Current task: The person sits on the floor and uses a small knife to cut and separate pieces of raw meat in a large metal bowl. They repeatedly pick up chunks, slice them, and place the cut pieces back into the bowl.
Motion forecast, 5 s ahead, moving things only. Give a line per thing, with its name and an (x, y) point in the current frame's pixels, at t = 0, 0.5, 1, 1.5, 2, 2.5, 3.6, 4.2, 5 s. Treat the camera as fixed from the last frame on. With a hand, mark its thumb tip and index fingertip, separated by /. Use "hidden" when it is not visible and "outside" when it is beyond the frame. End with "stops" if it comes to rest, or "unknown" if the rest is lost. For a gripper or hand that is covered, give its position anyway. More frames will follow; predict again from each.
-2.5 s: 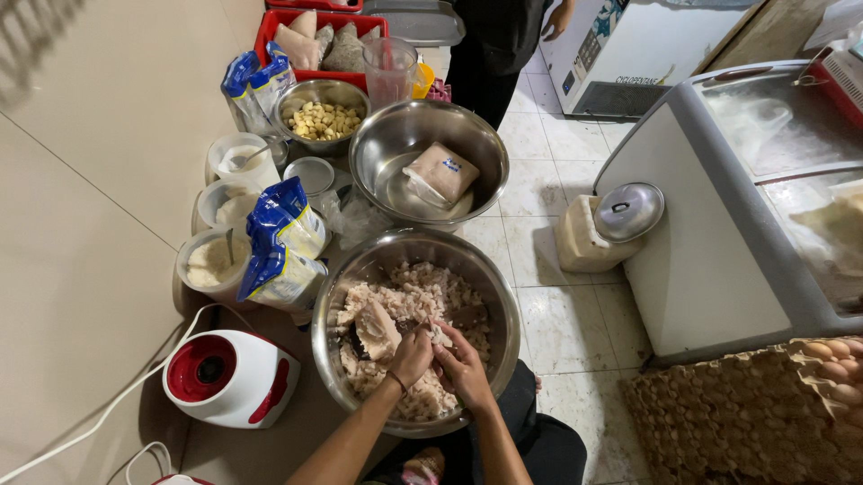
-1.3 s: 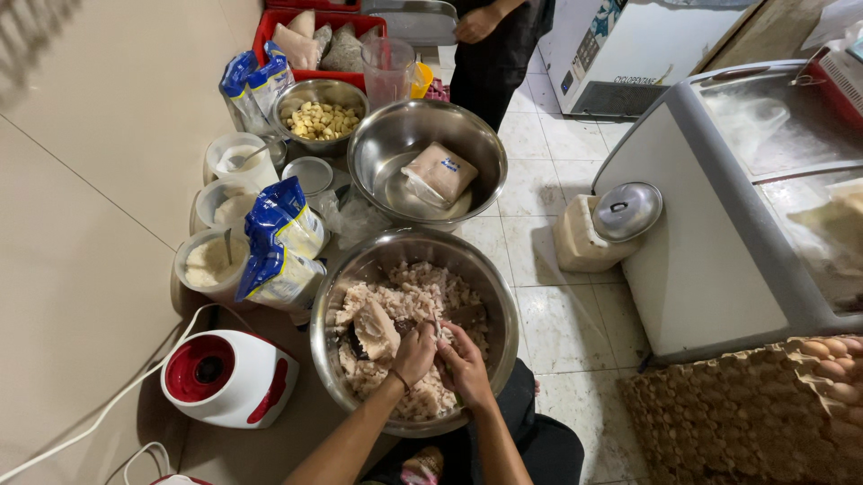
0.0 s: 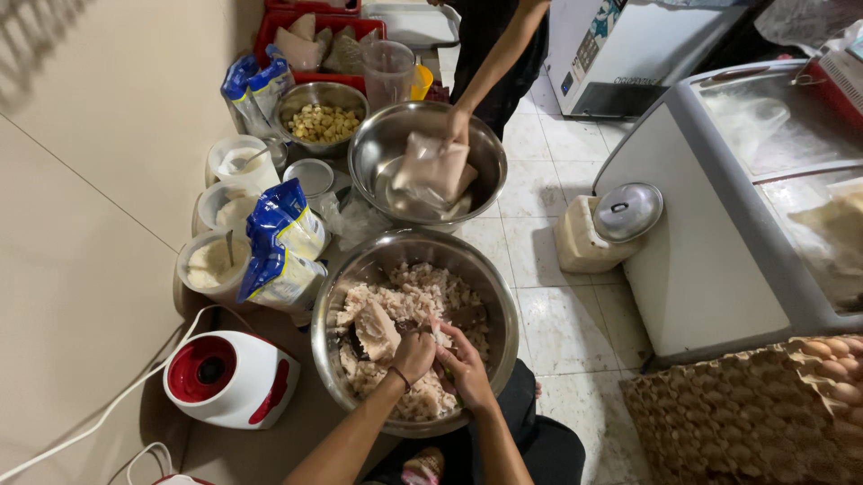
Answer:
raw meat chunk: (437, 331) (441, 333) (446, 334) (448, 333) (446, 330) (447, 332) (448, 333) (442, 334) (421, 338)
left hand: (430, 315)/(443, 358) (430, 327)/(438, 355) (440, 326)/(447, 349) (440, 316)/(443, 358) (439, 310)/(445, 353) (443, 318)/(444, 358) (441, 321)/(443, 359) (438, 325)/(435, 354) (413, 294)/(430, 302)
right hand: (436, 346)/(429, 324) (441, 343)/(434, 325) (448, 339)/(443, 331) (448, 341)/(443, 327) (445, 343)/(438, 320) (450, 339)/(447, 328) (449, 338)/(446, 329) (446, 341)/(442, 328) (433, 355)/(451, 311)

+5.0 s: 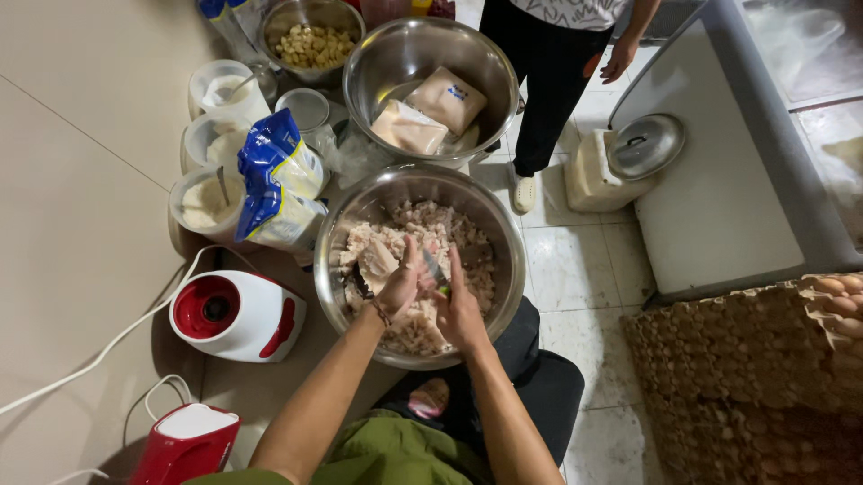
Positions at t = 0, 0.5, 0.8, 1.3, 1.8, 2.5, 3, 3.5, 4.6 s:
small green-handled knife: (436, 272) (449, 268) (446, 287) (436, 279) (447, 262) (439, 276) (443, 272) (459, 264) (445, 263)
raw meat chunk: hidden hidden hidden hidden hidden hidden hidden (410, 280) (429, 260)
left hand: (413, 231)/(431, 239) (416, 239)/(448, 243) (438, 253)/(456, 227) (431, 261)/(423, 235) (456, 293)/(450, 286) (443, 272)/(434, 279) (420, 247)/(422, 244) (420, 282)/(431, 279) (428, 259)/(437, 252)
right hand: (435, 292)/(453, 248) (447, 289)/(469, 245) (437, 292)/(459, 243) (432, 295)/(452, 233) (446, 293)/(474, 238) (438, 297)/(464, 244) (444, 298)/(449, 261) (452, 289)/(462, 253) (443, 275)/(449, 249)

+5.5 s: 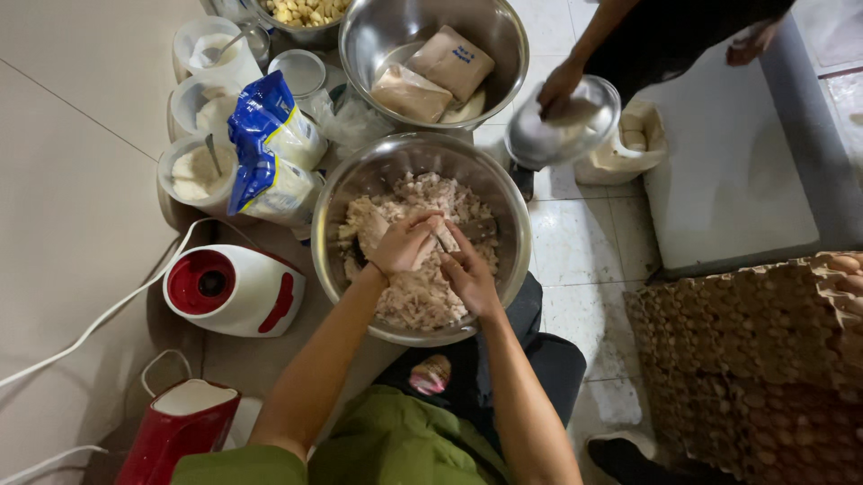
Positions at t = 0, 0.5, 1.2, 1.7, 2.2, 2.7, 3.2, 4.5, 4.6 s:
raw meat chunk: (437, 233) (438, 245) (443, 251) (438, 239) (436, 237) (445, 252) (445, 246) hidden hidden
left hand: (435, 216)/(441, 210) (447, 233)/(447, 226) (448, 244)/(457, 241) (439, 229)/(446, 234) (435, 225)/(440, 225) (444, 243)/(453, 249) (447, 268)/(452, 232) (437, 249)/(420, 241) (421, 225)/(428, 236)
right hand: (447, 254)/(446, 222) (456, 250)/(456, 220) (457, 255)/(458, 224) (451, 256)/(449, 227) (446, 260)/(446, 227) (458, 252)/(459, 222) (455, 248)/(475, 212) (452, 247)/(458, 220) (456, 247)/(457, 230)

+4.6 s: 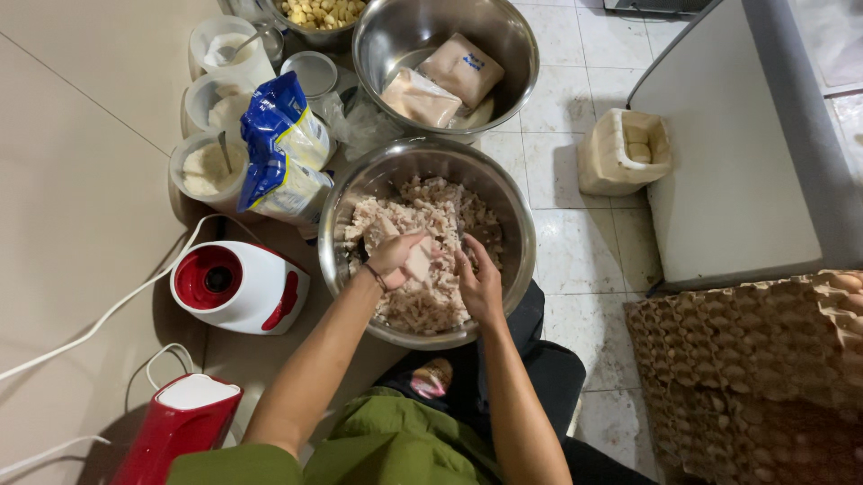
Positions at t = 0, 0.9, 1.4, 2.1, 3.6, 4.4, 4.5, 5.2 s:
small green-handled knife: (465, 252) (444, 254) (457, 241) (439, 251) (452, 249) (437, 254) stops
raw meat chunk: (418, 259) (435, 247) (420, 252) (430, 246) stops
left hand: (428, 228)/(434, 239) (435, 241)/(435, 240) (420, 229)/(421, 233) (432, 237)/(434, 243) (438, 238)/(442, 241) (434, 244)/(438, 253) stops
right hand: (463, 251)/(464, 234) (448, 262)/(449, 239) (458, 250)/(464, 239) (442, 258)/(446, 230) (452, 251)/(457, 241) (442, 262)/(444, 233) stops

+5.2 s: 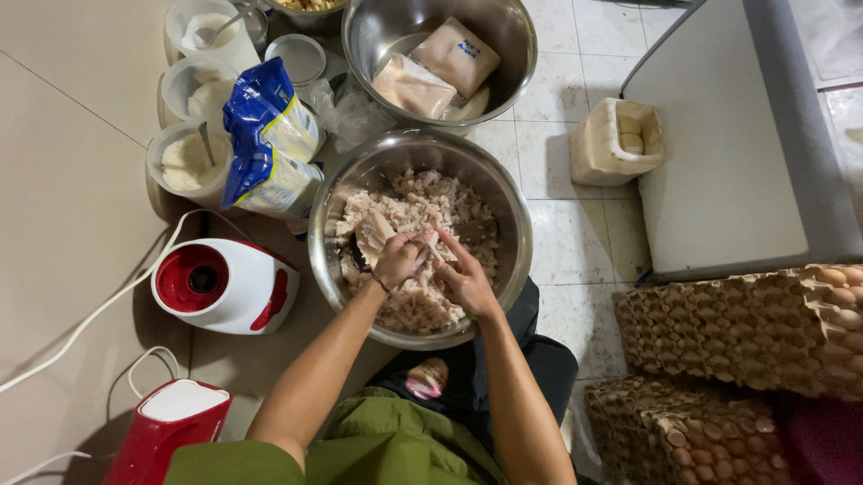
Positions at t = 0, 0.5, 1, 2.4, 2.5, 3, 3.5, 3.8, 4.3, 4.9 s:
small green-handled knife: (434, 253) (435, 251) (437, 252) (431, 249) (437, 254) (444, 252) (438, 256) (451, 245) (448, 248) (434, 260)
left hand: (426, 236)/(432, 248) (432, 242)/(433, 255) (434, 238)/(430, 248) (429, 234)/(426, 241) (429, 238)/(428, 243) (450, 265)/(429, 269) (436, 232)/(419, 248) (415, 220)/(411, 220) (420, 234)/(420, 241) (425, 235)/(431, 244)
right hand: (436, 262)/(438, 232) (442, 254)/(443, 239) (443, 256)/(437, 237) (440, 258)/(437, 237) (444, 254)/(439, 239) (444, 271)/(464, 217) (432, 273)/(450, 221) (446, 255)/(457, 221) (442, 253)/(444, 230) (436, 265)/(446, 228)

